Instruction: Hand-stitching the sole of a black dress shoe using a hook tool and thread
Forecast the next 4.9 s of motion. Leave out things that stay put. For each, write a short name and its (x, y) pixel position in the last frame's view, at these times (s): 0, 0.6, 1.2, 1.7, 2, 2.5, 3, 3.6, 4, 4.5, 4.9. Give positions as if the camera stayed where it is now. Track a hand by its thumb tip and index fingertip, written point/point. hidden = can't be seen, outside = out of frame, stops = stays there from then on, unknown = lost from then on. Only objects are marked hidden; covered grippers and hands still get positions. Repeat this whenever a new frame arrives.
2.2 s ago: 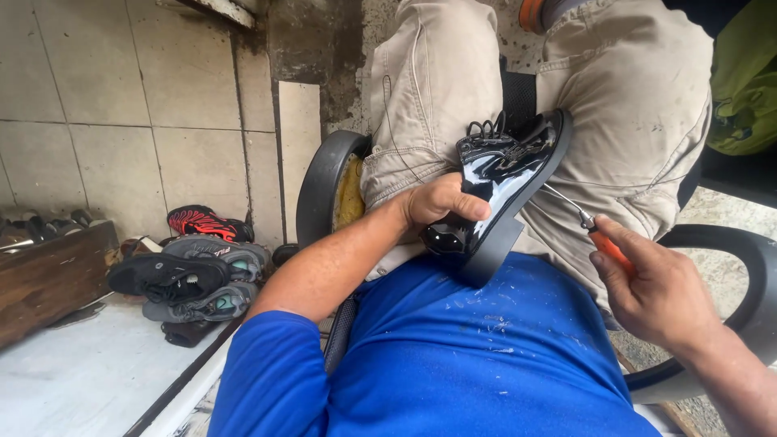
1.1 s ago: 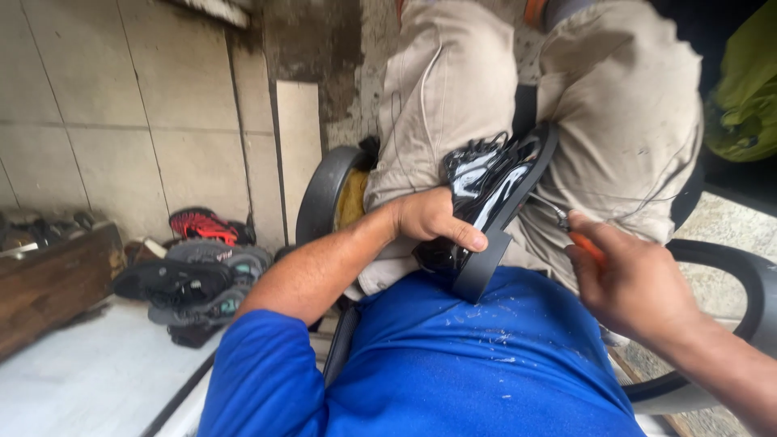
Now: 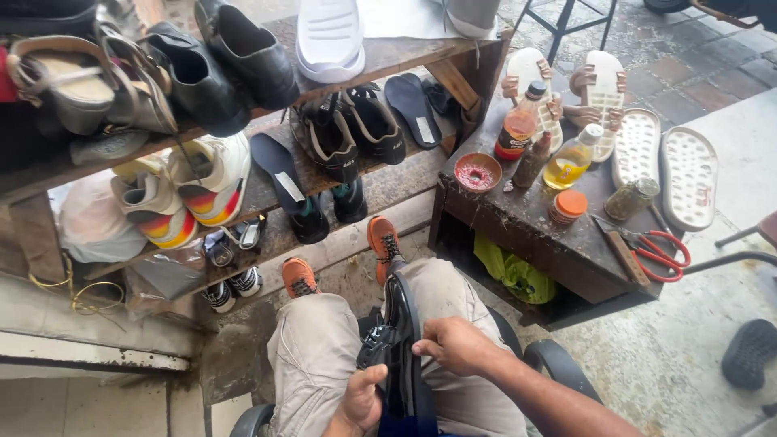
orange-handled hook awl: hidden hidden hidden hidden hidden hidden hidden hidden hidden (489, 349) (558, 332)
left hand: (385, 367)/(401, 342) (404, 373)/(419, 357) (407, 374)/(422, 359) (373, 410)/(359, 365) (294, 418)/(297, 420) (352, 402)/(364, 379) (408, 371)/(419, 372) (399, 371)/(410, 352) (397, 370)/(397, 358) (395, 369)/(399, 365) (389, 371)/(391, 365)
right hand: (413, 347)/(432, 351) (422, 345)/(443, 348) (422, 346)/(448, 348) (427, 343)/(450, 348) (427, 342)/(452, 346) (424, 343)/(447, 347) (436, 341)/(442, 355) (428, 335)/(428, 340) (414, 356)/(426, 359) (400, 357)/(434, 349) (459, 350)/(488, 337)

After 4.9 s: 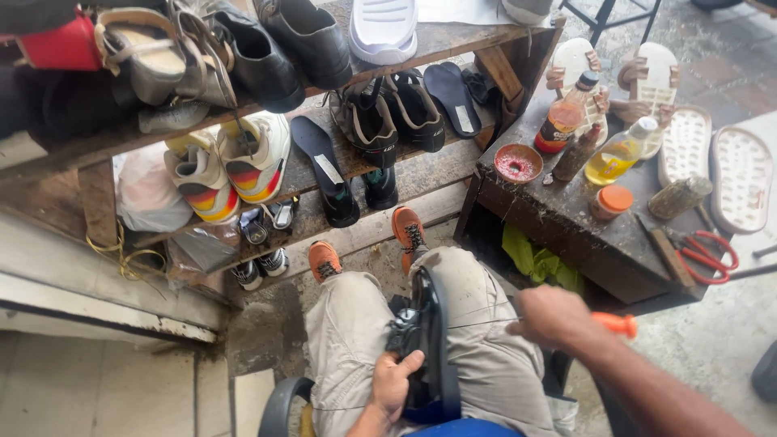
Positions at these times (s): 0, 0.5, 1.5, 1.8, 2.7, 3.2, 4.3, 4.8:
black patent dress shoe: (425, 340) (413, 334) (417, 336) (417, 337) (423, 344) (423, 344) (439, 332) (456, 339)
orange-handled hook awl: (603, 323) (484, 395) stops
left hand: (418, 353)/(420, 347) (410, 341)/(413, 339) (409, 353)/(414, 343) (408, 355)/(416, 343) (453, 321)/(453, 311) (455, 312)/(450, 306) (215, 367)/(211, 364) unknown
right hand: (493, 337)/(523, 326) (475, 337)/(483, 311) (474, 310)/(470, 303) (478, 306)/(477, 297) (467, 297)/(483, 292) (462, 311)/(477, 291) (472, 368)/(477, 357) (492, 366)/(487, 356)

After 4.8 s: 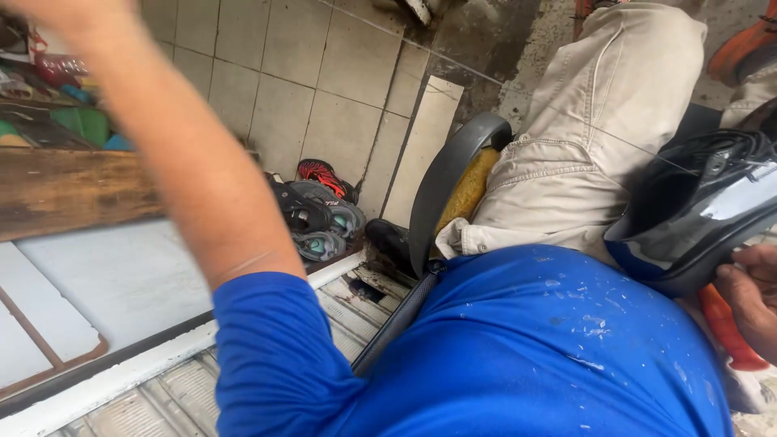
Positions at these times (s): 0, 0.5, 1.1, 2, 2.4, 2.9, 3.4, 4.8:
black patent dress shoe: (710, 206) (708, 203) (722, 199) (664, 178) (676, 179) (648, 175) (644, 177) (678, 179)
black stitching thread: hidden hidden (691, 178) outside outside (573, 137) (424, 105) hidden
right hand: (729, 269)/(739, 256) (726, 262)/(734, 256) (736, 272)/(758, 274) (742, 308)/(763, 309) (730, 329)/(752, 332) outside unknown

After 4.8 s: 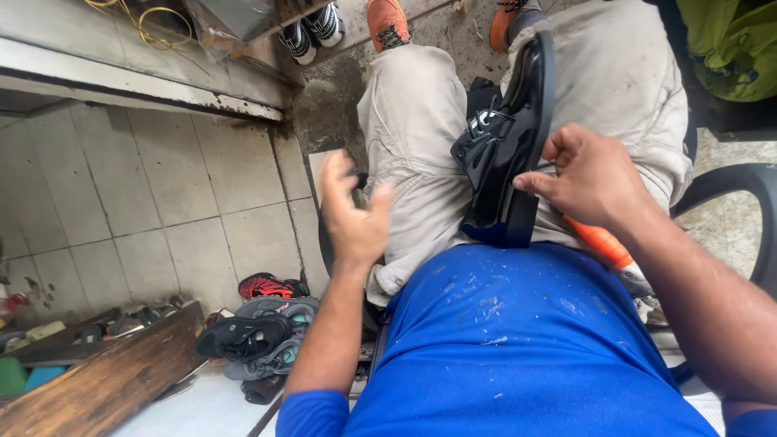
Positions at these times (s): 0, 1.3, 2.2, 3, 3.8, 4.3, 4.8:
black patent dress shoe: (510, 143) (513, 127) (521, 126) (545, 129) (501, 187) (497, 190) (494, 189)
orange-handled hook awl: (595, 239) (622, 229) (585, 200) (596, 175) (591, 212) (586, 200) (565, 183)
black stitching thread: hidden hidden hidden hidden (441, 130) (437, 146) (439, 143)
left hand: (397, 189)/(363, 164) (495, 149)/(478, 104) (497, 153)/(481, 108) (516, 168)/(511, 128) (467, 187)/(462, 124) (477, 198)/(454, 139) (470, 189)/(453, 141)
right hand: (517, 181)/(554, 169) (618, 247)/(612, 217) (590, 213)/(582, 185) (614, 198)/(598, 176) (618, 228)/(595, 203) (610, 215)/(585, 195) (591, 203)/(571, 184)

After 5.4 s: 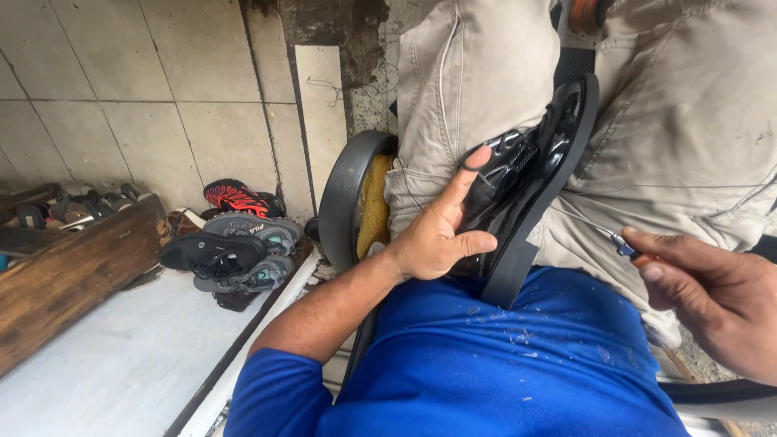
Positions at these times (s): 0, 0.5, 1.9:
orange-handled hook awl: (634, 252) (616, 234) (607, 226)
right hand: (647, 268)/(634, 229) (635, 252)/(613, 218) (599, 242)/(596, 205)

